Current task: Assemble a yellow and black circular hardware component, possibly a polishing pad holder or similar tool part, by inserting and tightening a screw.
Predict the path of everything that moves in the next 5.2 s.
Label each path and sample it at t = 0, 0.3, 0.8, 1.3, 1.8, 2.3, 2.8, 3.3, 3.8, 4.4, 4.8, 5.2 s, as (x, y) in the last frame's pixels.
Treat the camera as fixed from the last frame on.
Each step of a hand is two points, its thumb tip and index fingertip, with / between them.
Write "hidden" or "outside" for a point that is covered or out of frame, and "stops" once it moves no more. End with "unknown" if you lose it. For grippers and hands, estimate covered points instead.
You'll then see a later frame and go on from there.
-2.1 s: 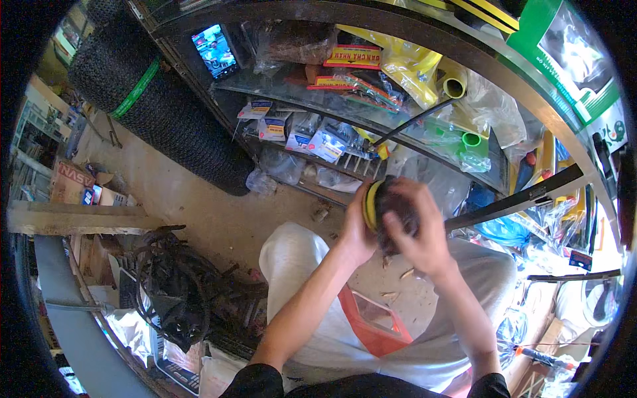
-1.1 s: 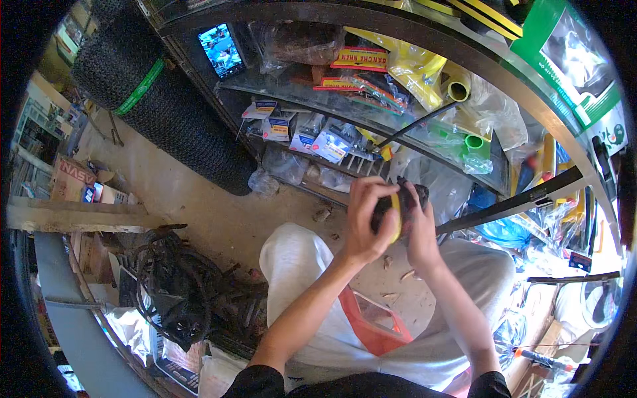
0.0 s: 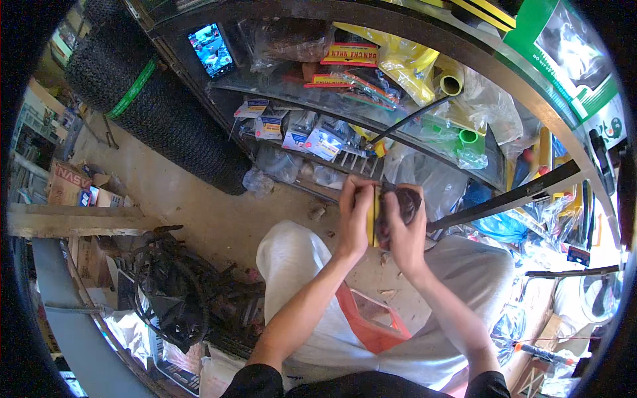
yellow and black polishing pad pair: (375, 214) (370, 215) (386, 225) (380, 216) (388, 218) (343, 213) (181, 13) outside outside outside hidden hidden
dark cleaning rag: (401, 209) (399, 211) (409, 212) (397, 228) (412, 221) (396, 223) (397, 238) (370, 250) (368, 248) (376, 288) (371, 295) (431, 278)
clear plastic bag: (426, 175) (426, 175) (426, 175) (426, 175) (426, 175) (426, 175) (426, 175) (426, 175) (426, 175) (426, 175) (422, 180) (426, 206)
left hand: (368, 188)/(373, 189) (359, 177)/(380, 178) (384, 194)/(385, 192) (378, 199)/(388, 194) (375, 193)/(378, 193) (345, 202)/(360, 198) outside outside outside (278, 98)/(281, 94) (392, 168)/(388, 166) (369, 198)/(363, 194)
right hand: (385, 198)/(392, 193) (382, 207)/(394, 193) (401, 200)/(397, 196) (387, 223)/(399, 207) (409, 201)/(400, 198) (387, 226)/(398, 200) (400, 247)/(394, 221) (380, 258)/(368, 229) (379, 257)/(368, 229) (389, 294)/(382, 280) (389, 305)/(381, 293) (427, 277)/(427, 246)

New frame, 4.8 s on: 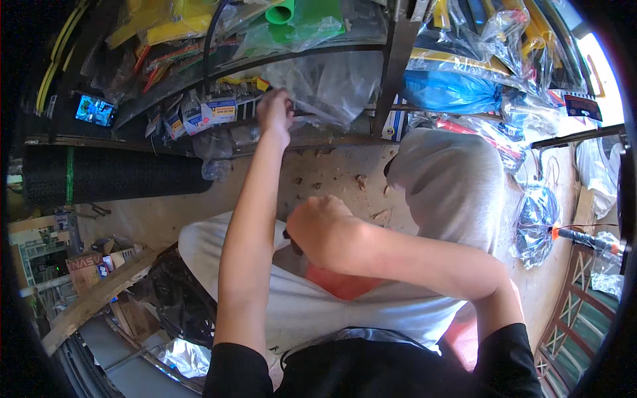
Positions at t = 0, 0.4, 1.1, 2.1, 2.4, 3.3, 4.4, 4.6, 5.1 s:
dark cleaning rag: (293, 239) (351, 197) (324, 195) (393, 148) (397, 150) (397, 116) (379, 200) (359, 213) (352, 223)
clear plastic bag: (323, 88) (300, 116) (237, 143) (268, 153) (267, 156) (324, 147) (299, 161) (290, 171) (286, 187)
left hand: (289, 93)/(287, 93) (248, 141)/(244, 140) (234, 177)/(226, 177) (234, 188)/(221, 192) (214, 192)/(211, 185) (296, 185)/(291, 157) (272, 184)/(273, 178) (275, 191)/(274, 184) (270, 184)/(271, 176)
right hand: (319, 244)/(310, 232) (341, 198)/(331, 159) (300, 194)/(312, 154) (374, 110)/(364, 133) (376, 111)/(365, 135) (398, 92)/(365, 84) (364, 190)/(360, 180) (346, 200)/(344, 200) (339, 206)/(326, 207)

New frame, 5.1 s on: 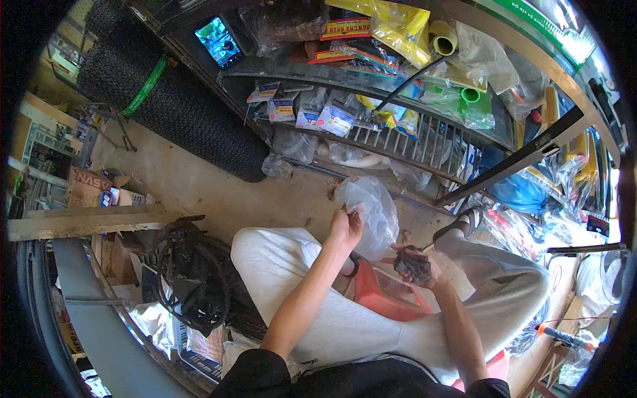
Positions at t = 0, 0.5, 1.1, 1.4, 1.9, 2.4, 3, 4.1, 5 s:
dark cleaning rag: (412, 266) (432, 245) (442, 248) (442, 246) (438, 257) (439, 256) (454, 268) (453, 254) (453, 259)
clear plastic bag: (367, 216) (391, 208) (411, 236) (409, 221) (410, 229) (405, 232) (412, 222) (400, 226) (405, 230)
left hand: (348, 206)/(354, 200) (350, 190)/(350, 189) (387, 213)/(385, 212) (383, 208)/(380, 207) (381, 219)/(381, 216) (374, 208)/(365, 206) (372, 206)/(371, 206) (353, 214)/(352, 217) (363, 211)/(361, 209)
right hand: (409, 248)/(394, 245) (432, 230)/(422, 225) (437, 236)/(433, 239) (438, 237)/(435, 241) (430, 245)/(430, 246) (432, 253)/(430, 248) (445, 261)/(445, 254) (447, 252)/(437, 240) (446, 247)/(441, 241)

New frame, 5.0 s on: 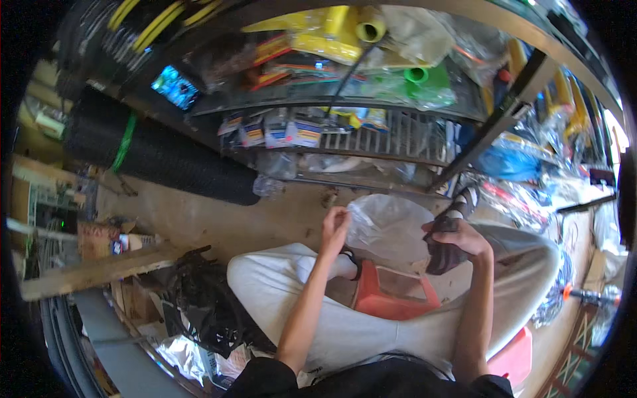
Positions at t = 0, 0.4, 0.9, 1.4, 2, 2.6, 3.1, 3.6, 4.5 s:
dark cleaning rag: (445, 247) (450, 221) (452, 212) hidden hidden hidden hidden hidden hidden
clear plastic bag: (390, 227) (391, 220) (364, 192) (365, 193) (367, 195) (394, 209) (414, 192) (399, 212) (366, 242)
left hand: (346, 216)/(344, 214) (353, 208)/(350, 207) (333, 191)/(334, 188) (324, 194)/(327, 189) (327, 195)/(328, 190) (341, 239)/(341, 239) (340, 196)/(340, 191) (348, 207)/(343, 191) (319, 232)/(321, 225)
right hand: (433, 236)/(429, 231) (451, 205)/(451, 205) (463, 188)/(460, 186) unknown

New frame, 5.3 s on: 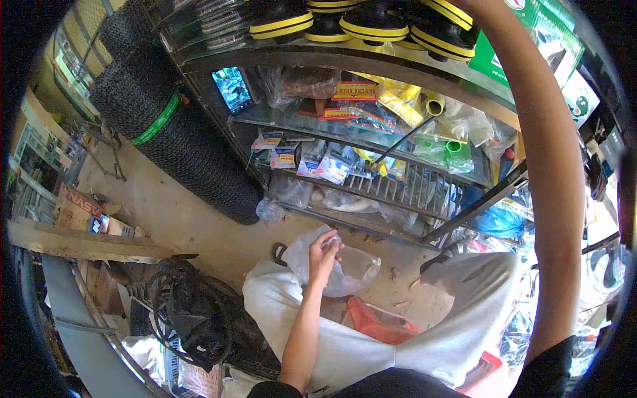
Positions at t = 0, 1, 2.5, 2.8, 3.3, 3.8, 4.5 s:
clear plastic bag: (336, 265) (361, 257) (356, 248) (363, 253) (329, 242) (373, 249) (345, 259)
yellow and black polishing pad pair: (445, 10) hidden outside outside (431, 204) (385, 279) hidden
left hand: (338, 241)/(336, 232) (371, 245)/(374, 239) (341, 234)/(339, 226) (344, 233)/(343, 226) (343, 231)/(343, 225) (385, 249)/(388, 238) (375, 251)/(375, 240)
right hand: outside (383, 263)/(382, 258) (435, 5)/outside (441, 4)/outside (426, 215)/(438, 190) (396, 260)/(383, 261) (380, 293)/(386, 291)

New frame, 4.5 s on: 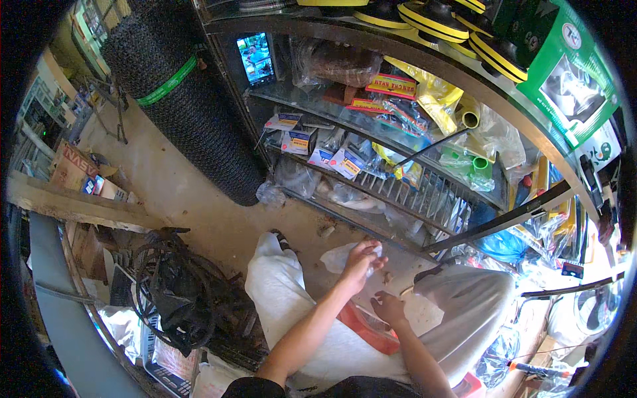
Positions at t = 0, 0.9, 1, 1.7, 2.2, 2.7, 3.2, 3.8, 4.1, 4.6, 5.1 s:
clear plastic bag: (348, 259) (384, 280) (390, 278) (349, 241) (350, 248) (350, 241) (382, 271) (350, 245) (351, 250) (367, 252) (386, 275)
yellow and black polishing pad pair: (498, 56) (498, 56) (498, 56) (498, 56) (503, 54) (401, 255) hidden hidden hidden hidden hidden
yellow and black polishing pad pair: (433, 20) (433, 20) (433, 20) (433, 20) (433, 20) (433, 20) (433, 20) (440, 18) (460, 27) (387, 278) (390, 302)
left hand: (380, 256)/(382, 244) (363, 277)/(360, 282) (374, 271)/(374, 275) (350, 239)/(350, 228) (346, 231)/(344, 231) (374, 247)/(375, 243) (383, 259)/(393, 251) (373, 243)/(376, 240) (362, 234)/(366, 230) (385, 257)/(395, 254) (394, 267)/(404, 268)
right hand: (375, 298)/(381, 296) (423, 265)/(427, 263) (422, 267)/(430, 262) (417, 207)/(423, 188) (507, 72)/(507, 35) (398, 263)/(408, 242) (374, 285)/(377, 277) (459, 42)/(467, 5) (464, 62)/(481, 18) (393, 274)/(382, 275) (385, 286)/(382, 285)

